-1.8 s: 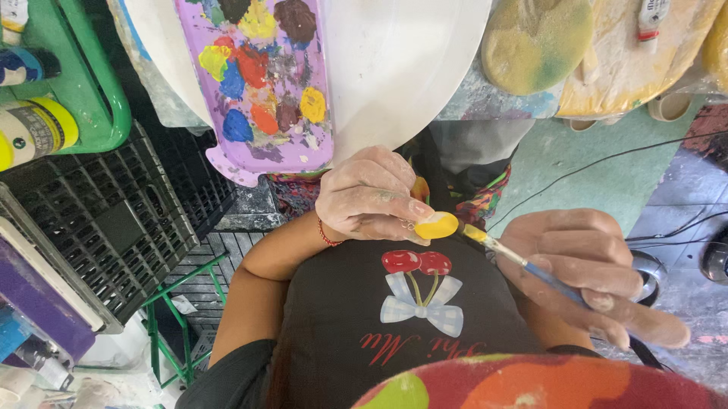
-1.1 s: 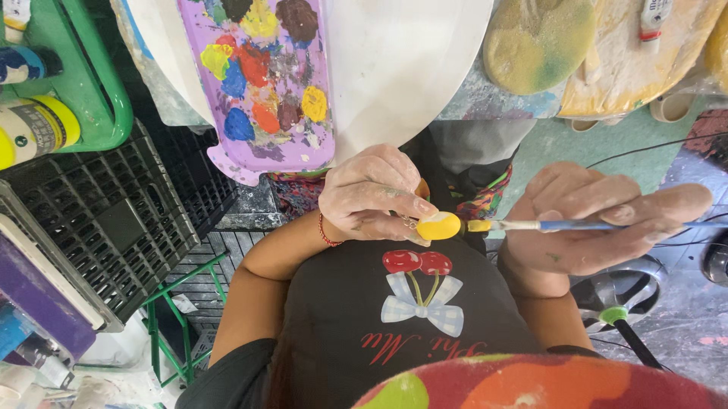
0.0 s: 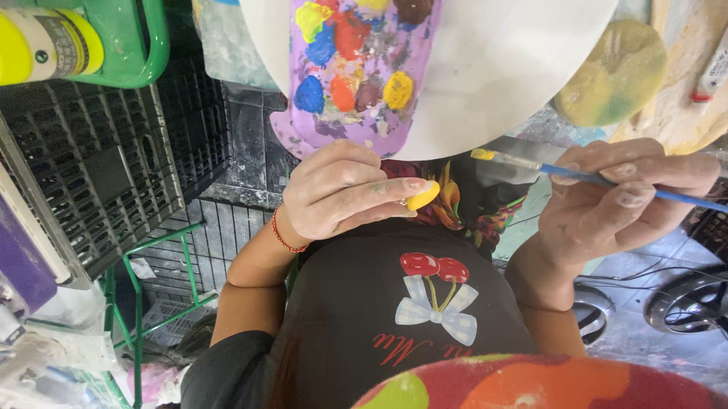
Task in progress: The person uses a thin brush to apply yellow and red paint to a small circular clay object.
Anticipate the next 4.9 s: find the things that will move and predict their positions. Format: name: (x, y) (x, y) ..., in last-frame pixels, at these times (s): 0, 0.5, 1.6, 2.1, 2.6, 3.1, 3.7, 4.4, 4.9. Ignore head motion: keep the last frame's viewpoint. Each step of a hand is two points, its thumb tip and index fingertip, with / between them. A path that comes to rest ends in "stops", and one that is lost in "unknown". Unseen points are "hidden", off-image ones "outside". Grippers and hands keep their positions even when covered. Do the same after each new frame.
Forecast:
yellow round clay charm with chain: (423, 195) (395, 181) (387, 222) (407, 226) (416, 223) (416, 222) (418, 220) stops
thin blue-handled paintbrush: (597, 180) (529, 187) (561, 193) (569, 224) (568, 216) (558, 209) (528, 293) (507, 291) (571, 245)
left hand: (411, 209)/(414, 180) (370, 195)/(386, 177) (376, 210)/(375, 230) (393, 217)/(397, 233) (396, 219)/(400, 232) (398, 215)/(403, 229) (391, 214)/(401, 223) (396, 213)/(403, 221) (397, 213)/(405, 222)
right hand: (624, 185)/(644, 168) (475, 154)/(497, 142) (632, 185)/(592, 173) (664, 212)/(642, 191) (625, 227)/(686, 201) (596, 162)/(637, 224) (495, 264)/(525, 275) (469, 257)/(494, 265) (587, 187)/(617, 205)

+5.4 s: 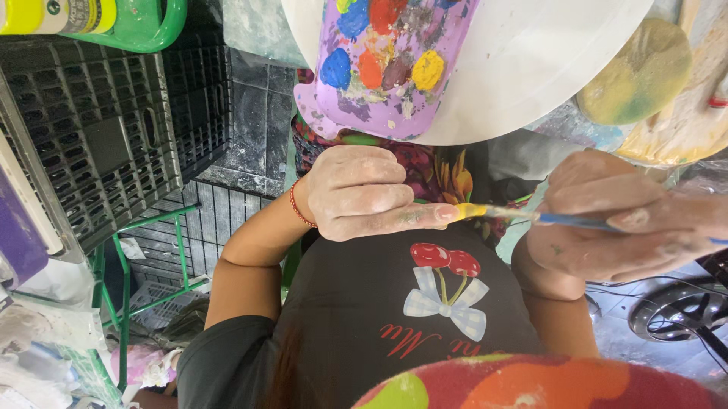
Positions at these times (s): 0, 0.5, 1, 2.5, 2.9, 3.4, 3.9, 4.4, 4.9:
yellow round clay charm with chain: (463, 211) (464, 211) (465, 213) (468, 209) (468, 212) (475, 205) (479, 202) (479, 201) (481, 191)
thin blue-handled paintbrush: (586, 224) (585, 233) (588, 240) (564, 260) (580, 250) (547, 282) (555, 287) (545, 282) (536, 275)
left hand: (425, 198)/(449, 209) (420, 200)/(451, 210) (425, 199)/(452, 211) (436, 201)/(454, 206) (436, 201)/(454, 212) (443, 199)/(466, 205) (422, 197)/(466, 205) (431, 198)/(463, 200) (448, 183)/(467, 190)
right hand: (653, 207)/(668, 235) (659, 213)/(664, 229) (645, 234)/(623, 237) (627, 309)/(585, 260) (616, 214)/(654, 201) (515, 268)/(545, 259) (513, 251)/(544, 271) (512, 251)/(567, 268) (535, 275)/(582, 281)

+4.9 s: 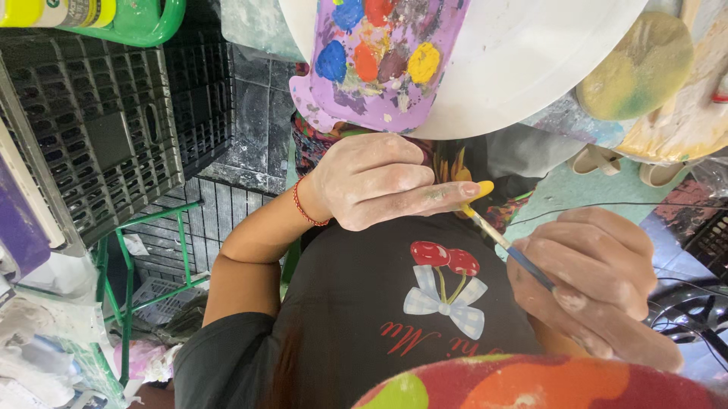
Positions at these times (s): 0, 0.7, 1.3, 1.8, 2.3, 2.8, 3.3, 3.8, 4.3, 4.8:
yellow round clay charm with chain: (482, 189) (482, 188) (481, 211) (480, 226) (465, 273) (455, 251) (449, 230) (438, 239) (443, 252) (446, 256)
thin blue-handled paintbrush: (538, 274) (541, 269) (595, 236) (613, 217) (608, 213) (574, 133) (535, 144) (570, 172) (565, 266) (557, 266)
left hand: (449, 181)/(468, 187) (450, 181)/(468, 184) (437, 196)/(470, 209) (457, 209)/(474, 227) (450, 249)/(465, 275) (430, 232)/(454, 250) (424, 215)/(443, 223) (421, 224)/(431, 232) (430, 233)/(433, 244) (431, 238)/(444, 256)
right hand: (537, 274)/(585, 280) (517, 251)/(539, 267) (633, 189)/(681, 231) (650, 187)/(721, 218) (714, 218)/(646, 189) (591, 133)/(592, 118) (488, 99)/(510, 102) (617, 162)/(589, 152) (622, 237)/(626, 253) (557, 255)/(542, 254)

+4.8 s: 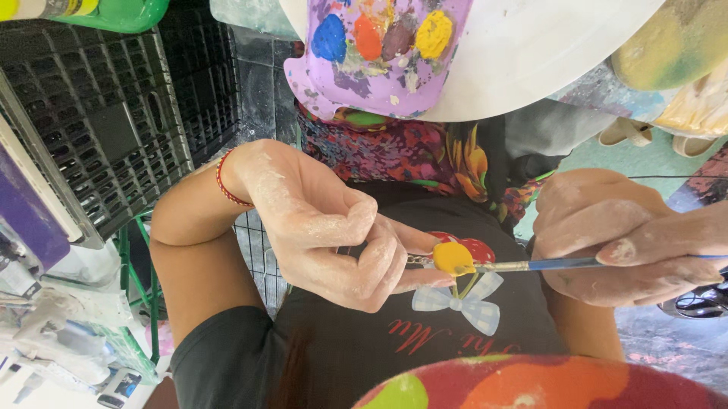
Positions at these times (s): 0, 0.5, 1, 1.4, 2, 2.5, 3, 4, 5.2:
yellow round clay charm with chain: (453, 258) (455, 262) (457, 265) (460, 265) (464, 261) (467, 259) (468, 255) stops
thin blue-handled paintbrush: (580, 262) (581, 273) (590, 291) (584, 288) (596, 302) (565, 330) (554, 333) (572, 317) (589, 297)
left hand: (436, 237)/(450, 259) (438, 236)/(455, 267) (438, 239)/(452, 271) (440, 237)/(458, 273) (447, 240)/(458, 260) (451, 232)/(466, 267) (455, 232)/(471, 270) (453, 229)/(470, 264) (448, 234)/(461, 258)
right hand: (581, 251)/(564, 248) (580, 293)/(559, 258) (564, 309)/(622, 286) (543, 292)/(606, 280) (597, 313)/(596, 287) (614, 337)/(586, 303) (552, 300)/(584, 303) (668, 384)/(606, 309) (651, 294)/(623, 264)

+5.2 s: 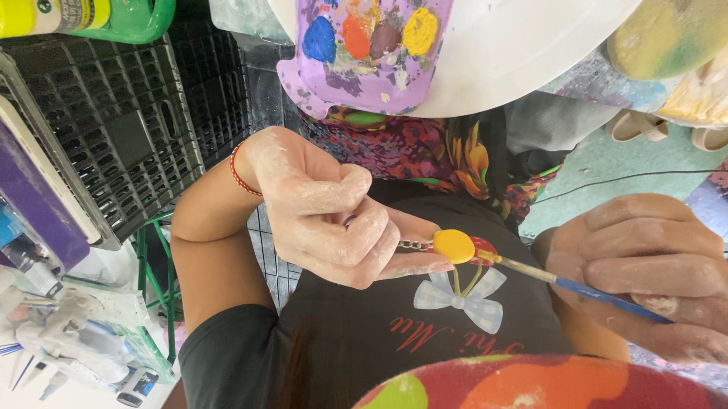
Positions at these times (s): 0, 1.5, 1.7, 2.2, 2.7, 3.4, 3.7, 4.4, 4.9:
yellow round clay charm with chain: (454, 245) (443, 251) (444, 251) (397, 211) (399, 197) (398, 219) (402, 228) (412, 235) (415, 242)
thin blue-handled paintbrush: (591, 293) (579, 286) (597, 278) (551, 122) (516, 131) (596, 213) (579, 237) (572, 253) (569, 255)
left hand: (439, 227)/(450, 249) (426, 206)/(426, 249) (429, 210)/(428, 250) (391, 183)/(386, 225) (379, 167)/(381, 211) (397, 184)/(383, 229) (400, 188)/(389, 234) (401, 194)/(394, 241) (404, 200)/(397, 247)
right hand: (655, 289)/(626, 260) (660, 308)/(618, 268) (679, 305)/(636, 258) (535, 104)/(542, 93) (470, 79)/(491, 81) outside/(620, 191) (683, 238)/(583, 221) (664, 256)/(578, 225) (591, 271)/(551, 231)

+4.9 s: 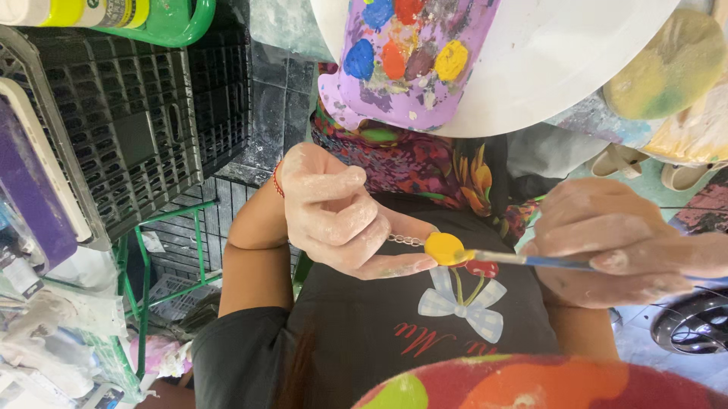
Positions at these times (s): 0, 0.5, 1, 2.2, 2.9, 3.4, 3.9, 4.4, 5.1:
yellow round clay charm with chain: (444, 248) (447, 253) (455, 254) (463, 252) (465, 263) (467, 266) (467, 269) stops
thin blue-handled paintbrush: (578, 265) (584, 265) (595, 277) (601, 292) (581, 285) (596, 284) (601, 286) (594, 232) (595, 250)
left hand: (432, 209)/(430, 251) (431, 212)/(435, 250) (432, 217)/(444, 253) (440, 219)/(454, 253) (430, 217)/(449, 246) (433, 218)/(453, 246) (434, 221)/(454, 250) stops
right hand: (598, 279)/(563, 243) (573, 285)/(580, 255) (584, 294)/(599, 269) (553, 283)/(588, 270) (566, 293)/(601, 281) (631, 314)/(617, 276) (628, 303)/(613, 272) (654, 220)/(660, 167) (673, 244)/(641, 197)

